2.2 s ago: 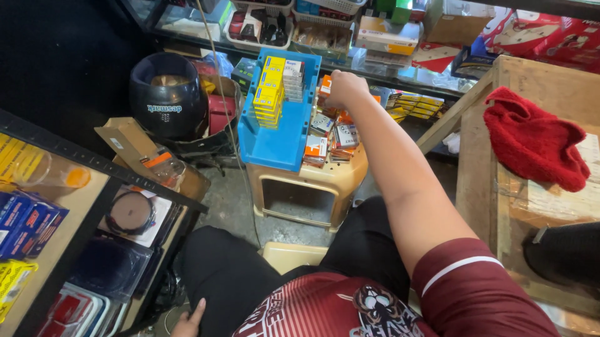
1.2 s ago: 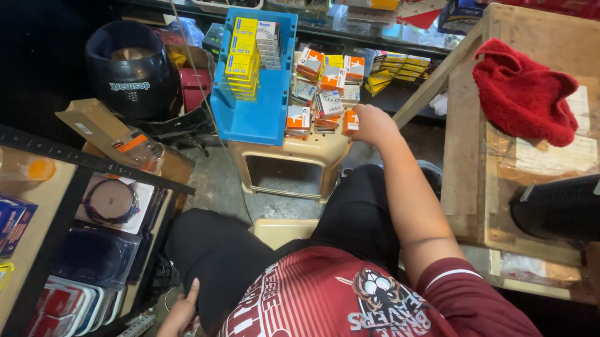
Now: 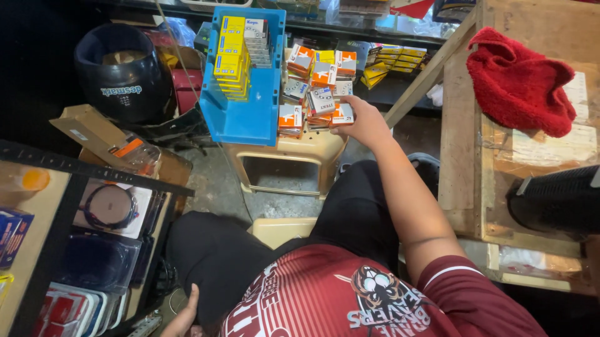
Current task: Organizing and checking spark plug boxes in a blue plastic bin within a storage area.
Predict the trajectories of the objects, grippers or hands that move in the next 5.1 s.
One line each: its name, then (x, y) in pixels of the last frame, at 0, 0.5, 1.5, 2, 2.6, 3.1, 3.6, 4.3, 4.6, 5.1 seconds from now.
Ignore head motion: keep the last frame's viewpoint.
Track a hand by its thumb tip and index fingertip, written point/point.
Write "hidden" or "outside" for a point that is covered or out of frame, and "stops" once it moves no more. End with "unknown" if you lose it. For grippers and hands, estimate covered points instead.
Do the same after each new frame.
white box with handwritten numbers: (343, 89) (344, 92) (346, 112) stops
white, black and red Koyo box: hidden hidden (344, 93) (347, 93) (348, 96) (394, 88) (369, 94) (359, 127) (371, 131) (361, 120)
left hand: (190, 285)/(200, 322) (191, 288)/(208, 302) (194, 289)/(195, 309) unknown
right hand: (338, 134)/(343, 101) (343, 91)/(352, 105) (343, 114)/(364, 132) (345, 90)/(352, 93) (352, 100)/(353, 98) (401, 95)/(392, 91) (384, 104)/(380, 76) (371, 132)/(358, 109) (372, 129)/(363, 102) (370, 128)/(359, 100)

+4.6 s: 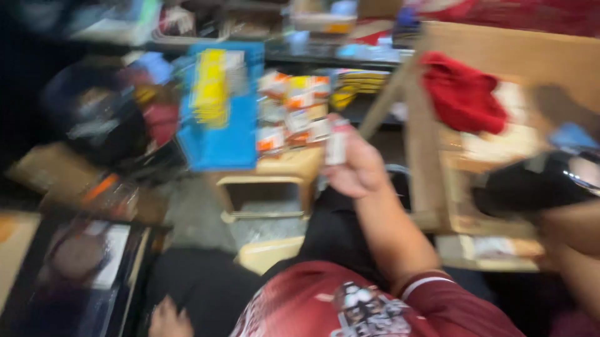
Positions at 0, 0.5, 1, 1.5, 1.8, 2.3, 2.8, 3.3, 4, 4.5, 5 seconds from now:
white, black and red Koyo box: (337, 143) (329, 134) (321, 129) (292, 139) (291, 141) (298, 136) (232, 93) hidden hidden hidden hidden
left hand: (185, 312)/(169, 296) (202, 269)/(190, 262) (205, 259)/(200, 255) stops
right hand: (338, 142)/(328, 118) (336, 141)/(325, 117) (340, 125)/(314, 130) (314, 138)/(293, 133) (322, 140)/(289, 135) (314, 155)/(310, 108) (238, 109)/(233, 76) (235, 100)/(241, 101) (229, 105)/(237, 103) stops

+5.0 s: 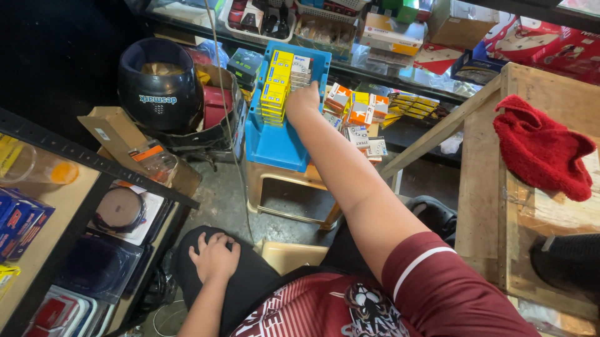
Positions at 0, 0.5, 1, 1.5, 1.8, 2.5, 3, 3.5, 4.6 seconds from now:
right hand: (290, 101)/(301, 104) (291, 104)/(300, 104) (296, 100)/(300, 104) (344, 147)/(347, 144) (413, 156)/(414, 157) (397, 161)/(396, 167) (397, 159)/(396, 164) (386, 140)/(387, 143) (352, 106)/(350, 101)

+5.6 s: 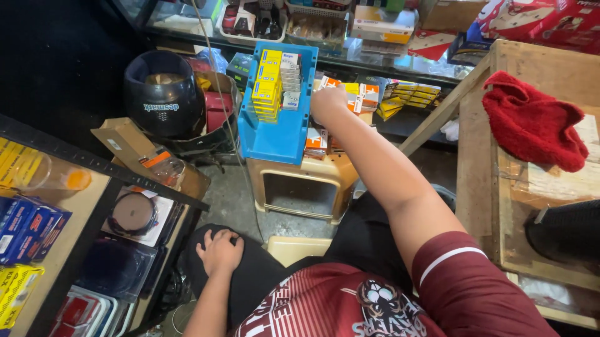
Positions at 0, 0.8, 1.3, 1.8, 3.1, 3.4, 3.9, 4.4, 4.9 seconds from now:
white, black and red Koyo box: hidden (318, 95) (329, 89) (339, 100) (348, 136) (351, 137) (345, 161) (330, 148) (356, 122)
right hand: (320, 107)/(320, 102) (322, 112)/(324, 97) (331, 112)/(333, 76) (358, 96)/(336, 98) (364, 136)/(352, 124) (370, 134)/(351, 127) (362, 181)/(357, 123) (320, 156)/(333, 128) (374, 113)/(357, 125)

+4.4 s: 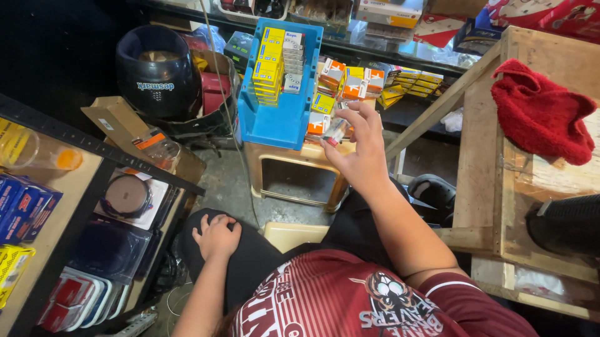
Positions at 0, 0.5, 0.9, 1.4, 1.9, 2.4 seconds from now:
white, black and red Koyo box: (335, 132) (362, 106) (302, 58) (298, 69) (294, 78) (291, 86)
right hand: (324, 140)/(338, 111) (381, 97)/(363, 109) (306, 68)/(304, 51) (292, 76)/(294, 79) (291, 78)/(293, 81) (298, 70)/(296, 69)

